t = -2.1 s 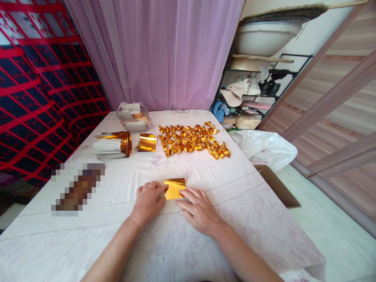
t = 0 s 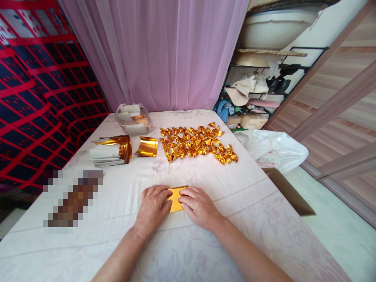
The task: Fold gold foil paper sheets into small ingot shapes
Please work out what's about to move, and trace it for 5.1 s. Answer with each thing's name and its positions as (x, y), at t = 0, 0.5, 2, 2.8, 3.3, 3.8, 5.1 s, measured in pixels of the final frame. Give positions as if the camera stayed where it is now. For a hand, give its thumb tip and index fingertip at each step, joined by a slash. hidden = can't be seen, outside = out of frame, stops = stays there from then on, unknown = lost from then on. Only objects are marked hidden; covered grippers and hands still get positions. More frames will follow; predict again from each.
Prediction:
right hand: (181, 202)/(177, 203) (184, 191)/(180, 193) (204, 142)/(202, 137) (209, 138)/(208, 137) (211, 137)/(209, 135) unknown

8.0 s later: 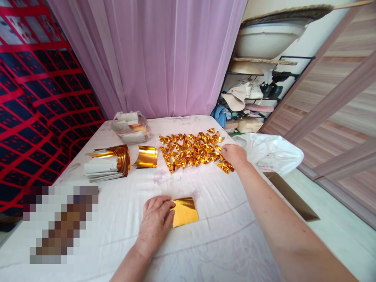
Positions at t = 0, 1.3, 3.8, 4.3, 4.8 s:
right hand: (223, 150)/(222, 152) (220, 142)/(218, 142) (220, 138)/(220, 139) (216, 140)/(214, 140) (216, 169)/(225, 154)

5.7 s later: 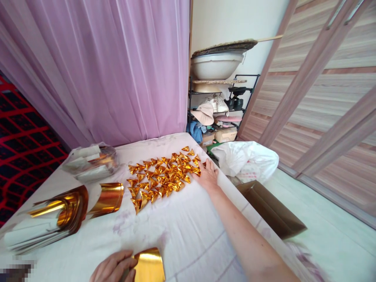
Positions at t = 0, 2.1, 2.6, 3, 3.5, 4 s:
pile of gold foil ingots: (166, 175) (177, 165) (180, 163) (181, 162) (180, 163) (186, 160)
right hand: (193, 173)/(199, 162) (181, 175)/(180, 172) (195, 167)/(193, 167) (171, 172)/(168, 169) (138, 190)/(138, 184) (169, 177)/(169, 170)

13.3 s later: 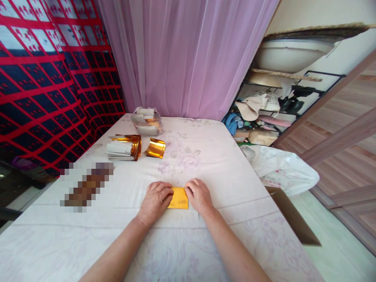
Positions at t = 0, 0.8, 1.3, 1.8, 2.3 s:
left hand: (170, 195)/(174, 193) (173, 205)/(173, 199) (171, 206)/(172, 198) (167, 205)/(172, 199) (173, 207)/(173, 206)
right hand: (188, 187)/(185, 190) (182, 200)/(183, 201) (184, 205)/(185, 201) (187, 206)/(185, 201) (186, 210)/(185, 202)

